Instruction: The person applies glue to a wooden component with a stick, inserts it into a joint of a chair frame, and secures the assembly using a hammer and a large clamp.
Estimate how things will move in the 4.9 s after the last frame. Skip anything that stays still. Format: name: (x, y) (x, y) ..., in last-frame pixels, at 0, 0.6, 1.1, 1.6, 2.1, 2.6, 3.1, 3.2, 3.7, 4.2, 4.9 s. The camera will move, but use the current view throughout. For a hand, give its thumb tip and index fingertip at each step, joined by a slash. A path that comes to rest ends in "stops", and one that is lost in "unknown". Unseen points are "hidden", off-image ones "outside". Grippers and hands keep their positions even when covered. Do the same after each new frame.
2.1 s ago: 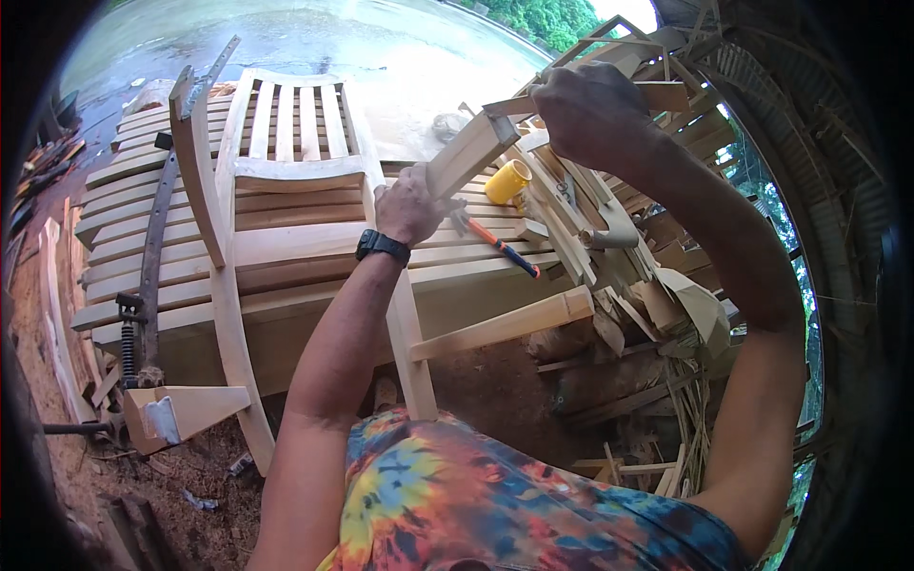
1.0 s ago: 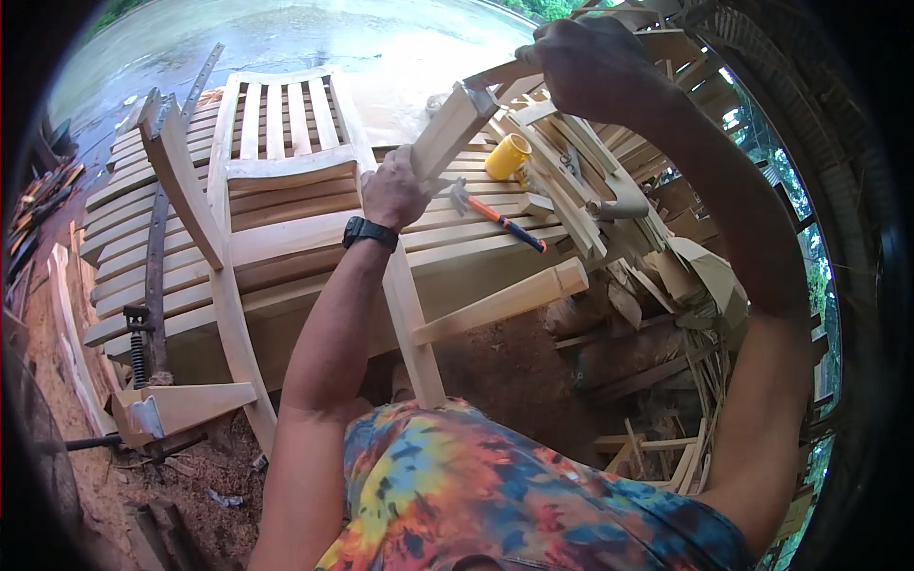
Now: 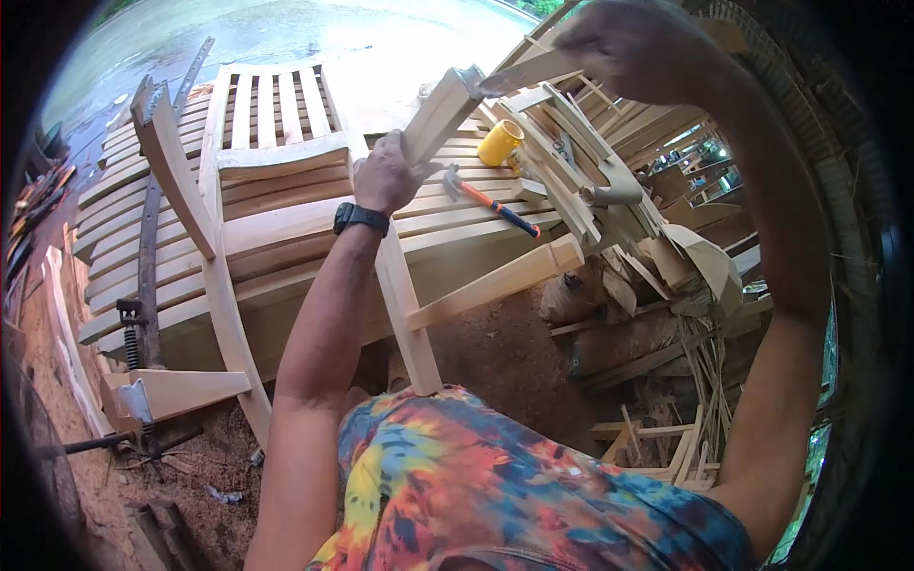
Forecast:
flat wooden glue stick: (578, 57) (643, 247) (606, 285) (572, 319) (571, 318) (573, 314) (580, 332) (576, 334) (577, 327) (567, 104) (485, 58)
left hand: (439, 161)/(403, 140) (478, 295)/(477, 227) (486, 298)/(487, 275) (488, 304)/(491, 278) (486, 302)/(488, 281) (486, 303)/(488, 282) (485, 304)/(487, 283) (486, 304)/(488, 282) (489, 307)/(487, 285) (428, 183)/(420, 188) (397, 218)/(394, 224)
right hand: (609, 70)/(603, 69) (681, 261)/(649, 223) (653, 333)/(634, 279) (594, 376)/(590, 327) (590, 367)/(585, 325) (591, 368)/(587, 328) (598, 384)/(596, 349) (595, 380)/(592, 343) (604, 362)/(597, 327) (601, 126)/(586, 94) (522, 60)/(522, 58)

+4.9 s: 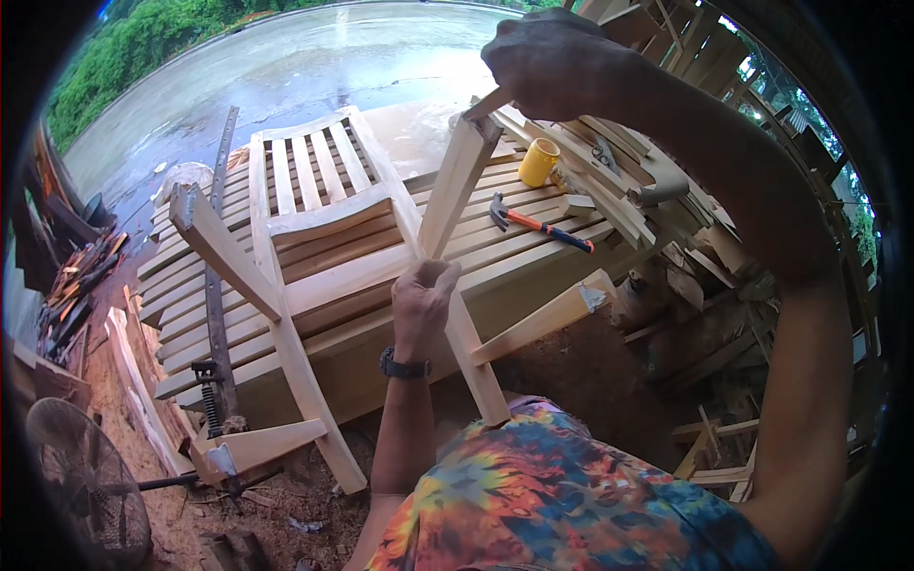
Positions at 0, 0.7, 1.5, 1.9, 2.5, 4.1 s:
flat wooden glue stick: (503, 97) (704, 123) (676, 171) (704, 212) (693, 200) (678, 169)
U-shaped wooden chair leg assembly with mortises: (568, 140) (568, 140) (568, 140) (553, 117) (624, 53) hidden
left hand: (454, 262)/(452, 267) (480, 430)/(459, 438) (592, 168)/(571, 171) (560, 153)/(539, 165) (619, 58)/(614, 58) unknown
right hand: (539, 92)/(539, 89) (728, 128)/(717, 111) (689, 186)/(683, 172) (709, 218)/(704, 208) (698, 208)/(693, 197) (683, 178)/(679, 167)

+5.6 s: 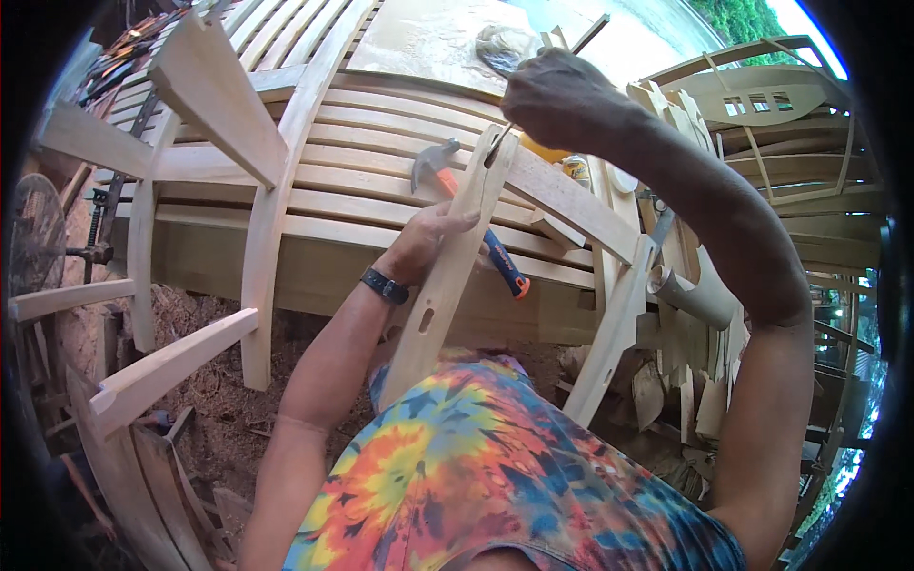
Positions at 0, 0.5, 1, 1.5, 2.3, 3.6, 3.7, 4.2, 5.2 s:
flat wooden glue stick: (550, 79) (601, 90) (618, 109) (588, 123) (524, 107) (532, 97) (535, 94) (524, 83) (521, 102)
U-shaped wooden chair leg assembly with mortises: (571, 204) (559, 190) (555, 194) stops
left hand: (472, 203)/(483, 212) (466, 195)/(472, 206) (453, 198)/(463, 213) (458, 196)/(468, 210) (459, 190)/(469, 204) (460, 190)/(472, 206) stops
right hand: (531, 104)/(532, 111) (612, 82)/(612, 91) (590, 120)/(592, 125) (615, 112)/(597, 110) (508, 126)/(517, 132) (511, 108)/(519, 117) (502, 117)/(511, 126) (512, 103)/(519, 109) (499, 124)/(507, 126)

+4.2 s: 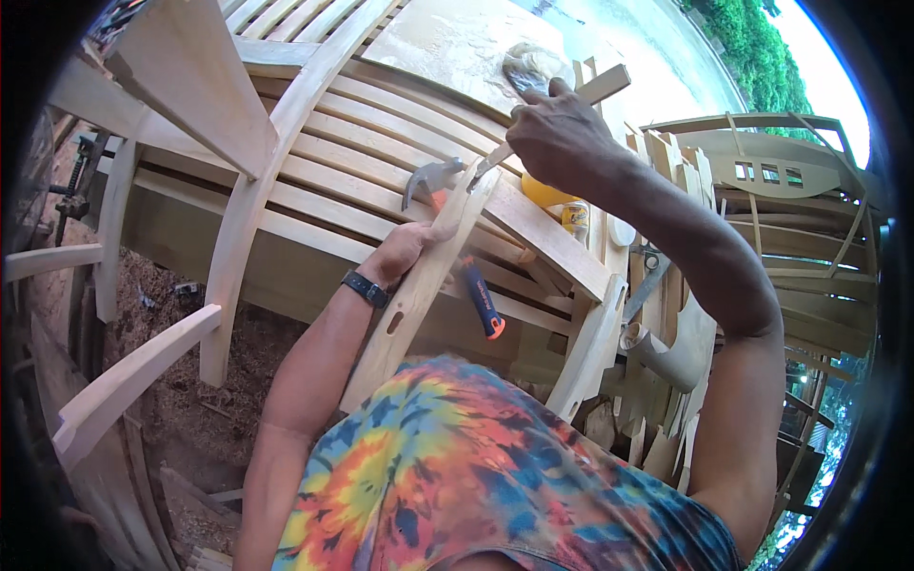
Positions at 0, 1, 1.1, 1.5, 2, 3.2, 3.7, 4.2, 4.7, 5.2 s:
flat wooden glue stick: (550, 120) (540, 136) (528, 131) (552, 137) (632, 119) (497, 240) (459, 240) (464, 245) (481, 260) (485, 270)
U-shaped wooden chair leg assembly with mortises: (546, 238) (546, 240) (546, 242) (545, 239) (546, 237) (548, 244) (537, 293) (538, 299) (540, 295) (538, 286)
left hand: (454, 214)/(461, 235) (455, 218)/(459, 240) (455, 218)/(460, 239) (453, 219)/(460, 237) (441, 224)/(450, 243) (398, 320)/(392, 323) (405, 326)/(397, 325) stops
right hand: (531, 138)/(537, 146) (510, 156)/(518, 158) (500, 158)/(509, 162) (523, 150)/(531, 158) (604, 127)/(605, 130) (541, 227)/(507, 224) (447, 273)/(451, 273) (451, 278)/(458, 275) (473, 270)/(462, 259) (457, 291)/(464, 286)

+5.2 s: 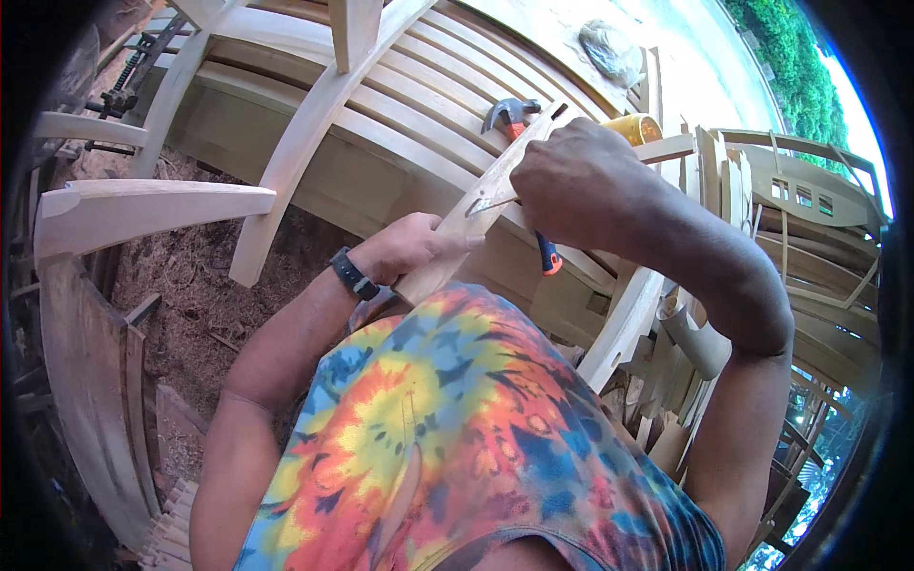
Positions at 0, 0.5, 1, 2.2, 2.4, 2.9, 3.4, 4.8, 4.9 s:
flat wooden glue stick: (578, 178) (590, 186) (699, 236) (715, 159) (675, 129) (689, 161) (676, 255) (616, 276) (621, 290)
U-shaped wooden chair leg assembly with mortises: (607, 221) (606, 228) (621, 185) (641, 11) (656, 30) (606, 27) outside (684, 172) (679, 176)
left hand: (476, 236)/(462, 245) (477, 238)/(460, 245) (460, 259)/(463, 240) (491, 111)/(339, 82) (629, 93)/(445, 36) (505, 26)/(375, 20) outside/(339, 41) (522, 24)/(529, 41) (515, 28)/(523, 46)
right hand: (550, 193)/(555, 193) (570, 200)/(578, 202) (704, 245)/(704, 218) (701, 146)/(692, 145) (652, 134)/(650, 135) (702, 180)/(699, 159) (662, 256)/(647, 231) (610, 254)/(602, 248) (618, 266)/(611, 264)

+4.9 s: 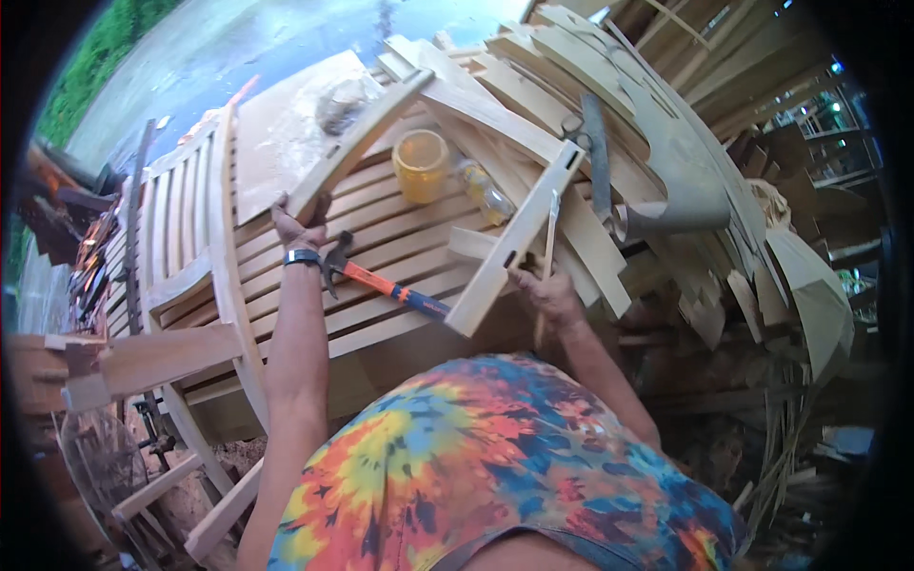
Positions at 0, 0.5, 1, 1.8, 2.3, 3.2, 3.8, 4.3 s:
flat wooden glue stick: (547, 267) (589, 205) (550, 195) (608, 127) (616, 129) (613, 118) stops
right hand: (519, 259)/(521, 254) (589, 210)/(576, 206) (536, 230)/(544, 227) (609, 120)/(613, 125) (601, 143)/(606, 146) (606, 130)/(609, 134) (601, 139)/(598, 136) (596, 138)/(591, 136)

